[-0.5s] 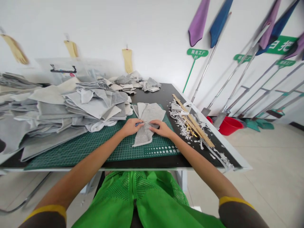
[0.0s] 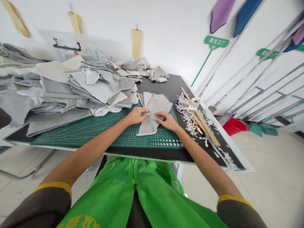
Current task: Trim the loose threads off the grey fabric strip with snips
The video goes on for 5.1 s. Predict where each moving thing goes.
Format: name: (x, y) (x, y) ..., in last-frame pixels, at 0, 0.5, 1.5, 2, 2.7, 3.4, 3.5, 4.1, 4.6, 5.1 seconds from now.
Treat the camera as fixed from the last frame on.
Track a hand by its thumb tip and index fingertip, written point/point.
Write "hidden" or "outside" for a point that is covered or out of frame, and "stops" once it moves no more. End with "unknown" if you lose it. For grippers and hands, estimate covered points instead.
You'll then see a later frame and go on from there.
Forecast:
blue-handled thread snips: (145, 113) (145, 112) (145, 113) (145, 114) (140, 116) (141, 120) (140, 120) (134, 124) (134, 127) (135, 127)
left hand: (150, 115)/(149, 112) (150, 115)/(149, 112) (150, 115)/(149, 111) (151, 116)/(149, 113) (144, 116)/(146, 115) (141, 119)/(145, 118) (139, 120)/(143, 119) (133, 125)/(140, 122) (132, 129)/(139, 125) (132, 128)/(139, 125)
right hand: (155, 118)/(155, 115) (157, 115)/(158, 114) (145, 134)/(143, 129) (142, 136)/(142, 136) (142, 130)/(141, 132) (143, 132)/(141, 129) (142, 132)/(140, 129) (145, 130)/(142, 128) (146, 129)/(144, 127) (146, 128)/(144, 128)

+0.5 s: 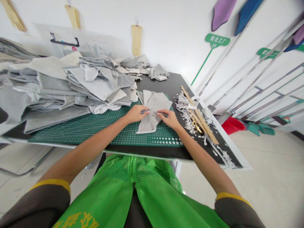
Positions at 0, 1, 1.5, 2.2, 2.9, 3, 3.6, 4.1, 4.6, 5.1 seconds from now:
grey fabric strip: (154, 111) (155, 110) (155, 109) (154, 107) stops
blue-handled thread snips: (145, 111) (144, 111) (144, 112) (139, 114) (141, 118) (140, 118) (134, 122) stops
left hand: (150, 113)/(149, 110) (149, 114)/(149, 110) (150, 114)/(149, 111) (144, 114)/(146, 113) (140, 117)/(144, 117) (139, 118)/(143, 117) (133, 123)/(139, 120) (132, 127)/(139, 123) (132, 126)/(139, 123) (133, 125)/(139, 122)
right hand: (156, 113)/(157, 113) (144, 133)/(142, 127) (141, 134)/(141, 134) (142, 129)/(141, 130) (142, 130)/(140, 127) (142, 131)/(140, 127) (144, 129)/(142, 126) (146, 127)/(143, 126) stops

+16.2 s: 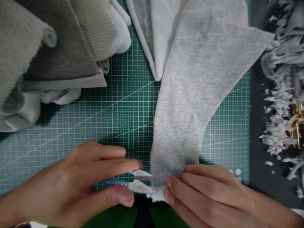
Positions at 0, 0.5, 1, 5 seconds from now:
blue-handled thread snips: (127, 181) (127, 185) (125, 184) (118, 180)
left hand: (121, 191)/(133, 165) (120, 190)/(131, 170) (119, 185)/(131, 172) (124, 184)/(131, 175)

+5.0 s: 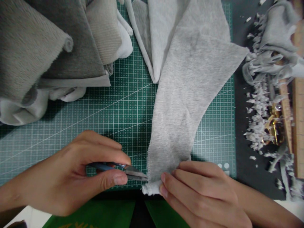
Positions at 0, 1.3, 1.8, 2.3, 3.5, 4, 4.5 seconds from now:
blue-handled thread snips: (119, 169) (120, 172) (121, 173) (120, 176) (120, 174) (121, 174) (118, 172)
left hand: (124, 173)/(130, 165) (124, 173)/(129, 167) (122, 179)/(129, 169) (126, 175)/(127, 179) (126, 173)/(129, 175) (130, 176)/(123, 183) (125, 173)/(127, 171)
right hand: (174, 184)/(158, 190) (175, 183)/(159, 189) (170, 190)/(159, 192) (171, 186)/(158, 190) (174, 189)/(161, 192) (170, 194)/(159, 194) (172, 191)/(160, 191)

